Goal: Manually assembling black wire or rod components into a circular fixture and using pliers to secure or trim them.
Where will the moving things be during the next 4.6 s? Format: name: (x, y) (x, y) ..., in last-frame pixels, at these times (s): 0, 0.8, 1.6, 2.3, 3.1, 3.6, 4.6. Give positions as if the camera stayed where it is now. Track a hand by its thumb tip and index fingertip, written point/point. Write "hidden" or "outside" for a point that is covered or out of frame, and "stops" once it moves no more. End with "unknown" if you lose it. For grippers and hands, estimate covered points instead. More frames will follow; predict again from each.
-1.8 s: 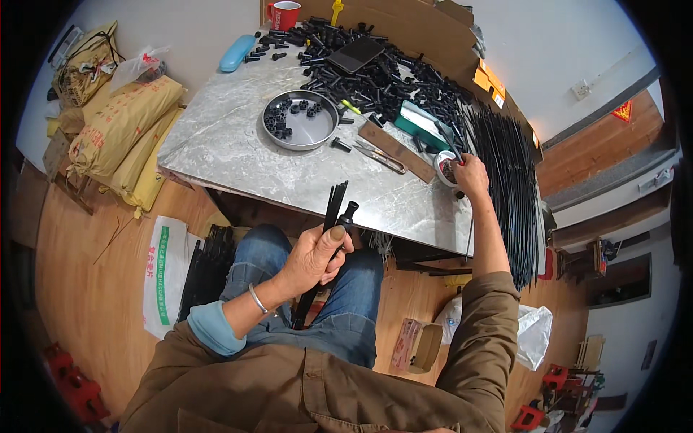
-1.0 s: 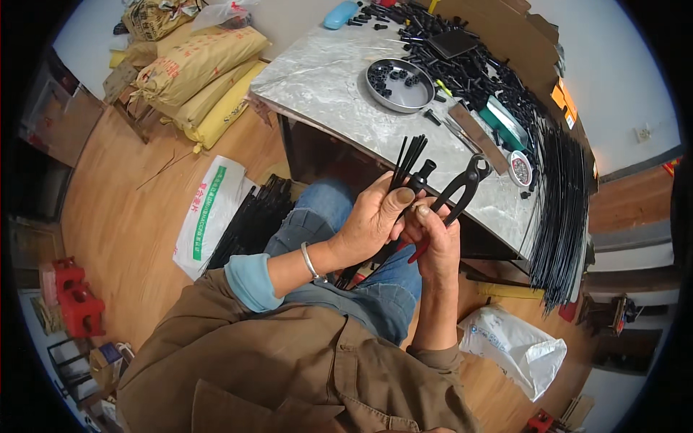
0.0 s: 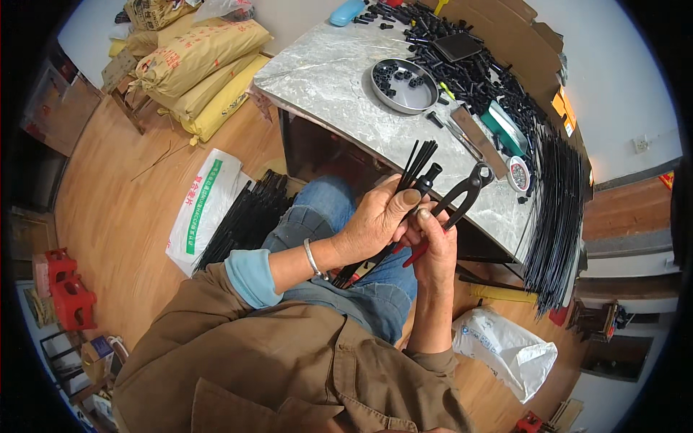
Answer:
red-handled pliers: (457, 202) (457, 212) (434, 268) (424, 283) (446, 278) (450, 193) (469, 182)
black rib bundle with runner: (386, 223) (388, 226) (380, 215) (391, 223) (392, 224) (388, 210) (456, 257)
left hand: (417, 190)/(421, 205) (422, 193)/(421, 209) (407, 169)/(414, 212) (419, 187)/(418, 230) (423, 185)/(421, 224) (434, 176)/(420, 176) (396, 198)/(414, 235)
right hand: (426, 211)/(418, 215) (424, 213)/(418, 213) (425, 282)/(412, 267) (417, 287)/(405, 295) (431, 287)/(422, 284) (438, 203)/(459, 204) (519, 280)/(506, 272)

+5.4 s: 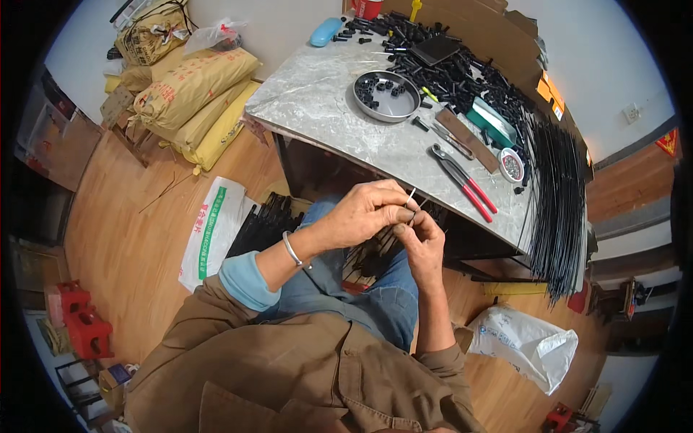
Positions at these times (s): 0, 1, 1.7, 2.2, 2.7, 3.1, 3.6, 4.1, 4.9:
black rib bundle with runner: (379, 247) (378, 260) (381, 222) (381, 217) (375, 228) (373, 232) (374, 230) (378, 230) (382, 231)
small black plastic hub: hidden hidden hidden (398, 166) (393, 176) (389, 178) (393, 175) (399, 177) (402, 174)
left hand: (411, 216)/(413, 212) (418, 200)/(410, 212) (394, 99)/(393, 94) (395, 156)/(399, 168) (389, 164)/(394, 174) (388, 167)/(395, 173) (391, 164)/(396, 168) (397, 169)/(399, 169) (404, 179)/(409, 170)
right hand: (398, 222)/(405, 226) (392, 225)/(390, 221) (393, 200)/(390, 203) (392, 191)/(386, 195) (383, 200)/(379, 207) (383, 204)/(379, 210) (384, 201)/(380, 207) (387, 200)/(382, 206) (395, 198)/(392, 207)

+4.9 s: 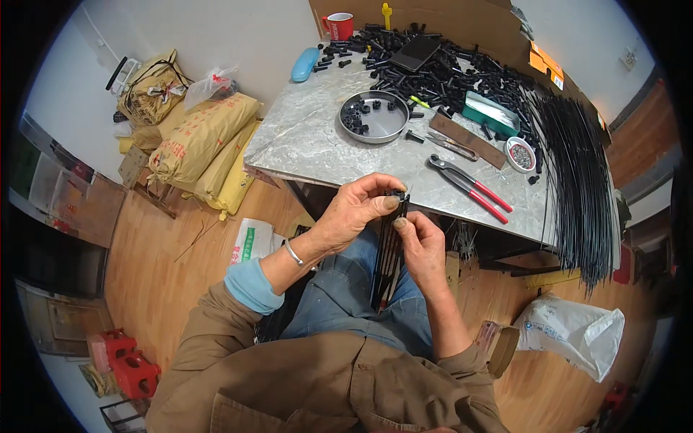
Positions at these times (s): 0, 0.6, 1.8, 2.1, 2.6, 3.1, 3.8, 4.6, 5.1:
red-handled pliers: (467, 185) (467, 185) (467, 185) (467, 185) (467, 185) (464, 181) (430, 219) (415, 256) (421, 254)
black rib bundle with runner: (388, 255) (384, 251) (379, 258) (374, 259) (365, 259) (359, 257) (352, 268) (349, 270) (346, 276)
small black plastic hub: (395, 196) (392, 195) (381, 206) (377, 206) (367, 201) (360, 209) hidden hidden hidden
left hand: (396, 201)/(402, 189) (384, 189)/(402, 189) (392, 216)/(387, 216) (393, 219)/(387, 220) (366, 197)/(382, 214) (344, 197)/(376, 217) (352, 187)/(383, 213) (357, 199)/(388, 226) (360, 209)/(385, 230)
right hand: (398, 219)/(398, 228) (387, 220)/(389, 231) (387, 224)/(393, 241) (382, 226)/(388, 242) (392, 208)/(400, 200) (467, 190)/(477, 182) (451, 223)/(455, 214) (426, 288)/(427, 268) (432, 286)/(433, 268)

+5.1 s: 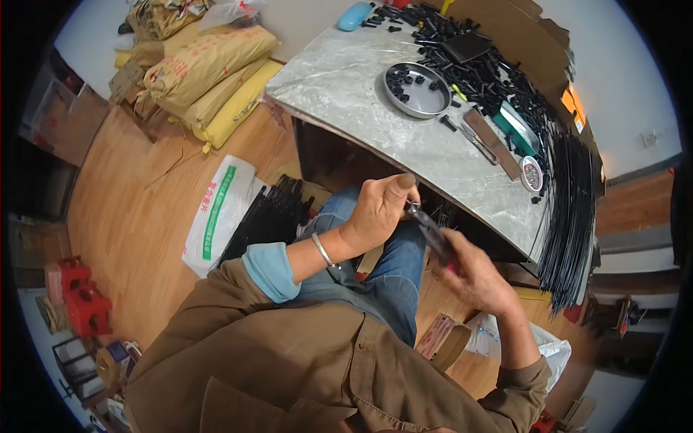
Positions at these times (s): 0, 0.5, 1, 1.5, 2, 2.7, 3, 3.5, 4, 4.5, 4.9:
red-handled pliers: (436, 239) (441, 230) (429, 264) (425, 263) (532, 177) (542, 163) (544, 175) (440, 176) (411, 182) (430, 180) (421, 180)
black rib bundle with runner: (366, 245) (363, 248) (363, 251) (365, 247) (382, 235) (390, 224) (395, 231) (359, 237) (356, 244) stops
small black plastic hub: hidden hidden hidden hidden (398, 191) (400, 185) (414, 190) (390, 183) hidden hidden hidden
left hand: (408, 180)/(411, 206) (406, 179)/(406, 206) (412, 185)/(410, 218) (415, 181)/(410, 223) (395, 159)/(417, 198) (396, 154)/(417, 195) (409, 178)/(431, 192) (382, 178)/(407, 172) (386, 187)/(402, 173) (376, 172)/(404, 179) (380, 172)/(407, 174)
right hand: (441, 272)/(443, 255) (451, 255)/(448, 236) (431, 270)/(409, 270) (419, 271)/(412, 292) (528, 184)/(532, 182) (540, 172)/(544, 175) (536, 167)/(533, 176) (421, 175)/(414, 190) (408, 171)/(410, 177) (413, 178)/(404, 185) (404, 181)/(394, 187)

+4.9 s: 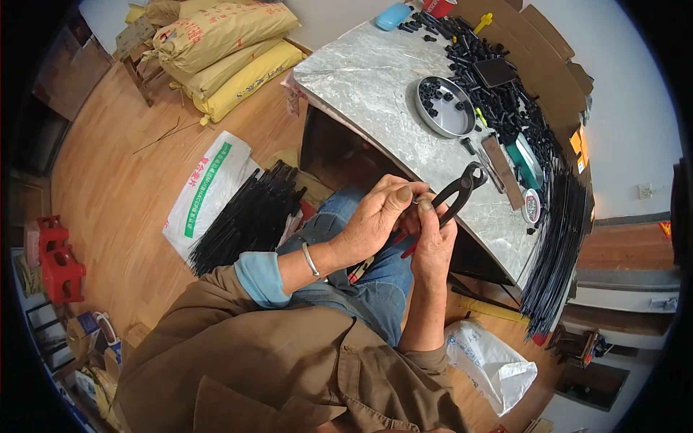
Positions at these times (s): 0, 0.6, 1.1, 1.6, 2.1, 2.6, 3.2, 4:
left hand: (407, 188)/(428, 192) (409, 190)/(427, 191) (409, 191)/(425, 189) (410, 192)/(425, 191) (408, 192)/(426, 191) (411, 194)/(425, 193) (414, 197)/(426, 193) (416, 202)/(426, 194)

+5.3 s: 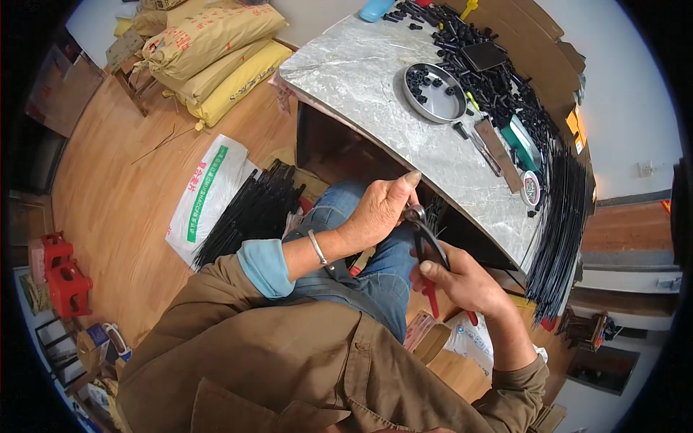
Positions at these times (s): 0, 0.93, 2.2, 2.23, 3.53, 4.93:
red-handled pliers: (433, 258) (489, 207) stops
black rib bundle with runner: (368, 249) (235, 107) (266, 189) (267, 188) hidden hidden
bunch of thin black rods: hidden hidden (585, 182) (589, 183) (544, 67) (544, 137)
left hand: (415, 174)/(411, 211) outside/(178, 5) (273, 184)/(271, 183) (274, 183)/(272, 183) (584, 98)/(562, 100) (570, 124)/(560, 121)
right hand: (422, 261)/(418, 259) (474, 203)/(491, 205) (585, 198)/(585, 209) (590, 200)/(589, 210) (465, 149)/(462, 159) (521, 192)/(511, 186)

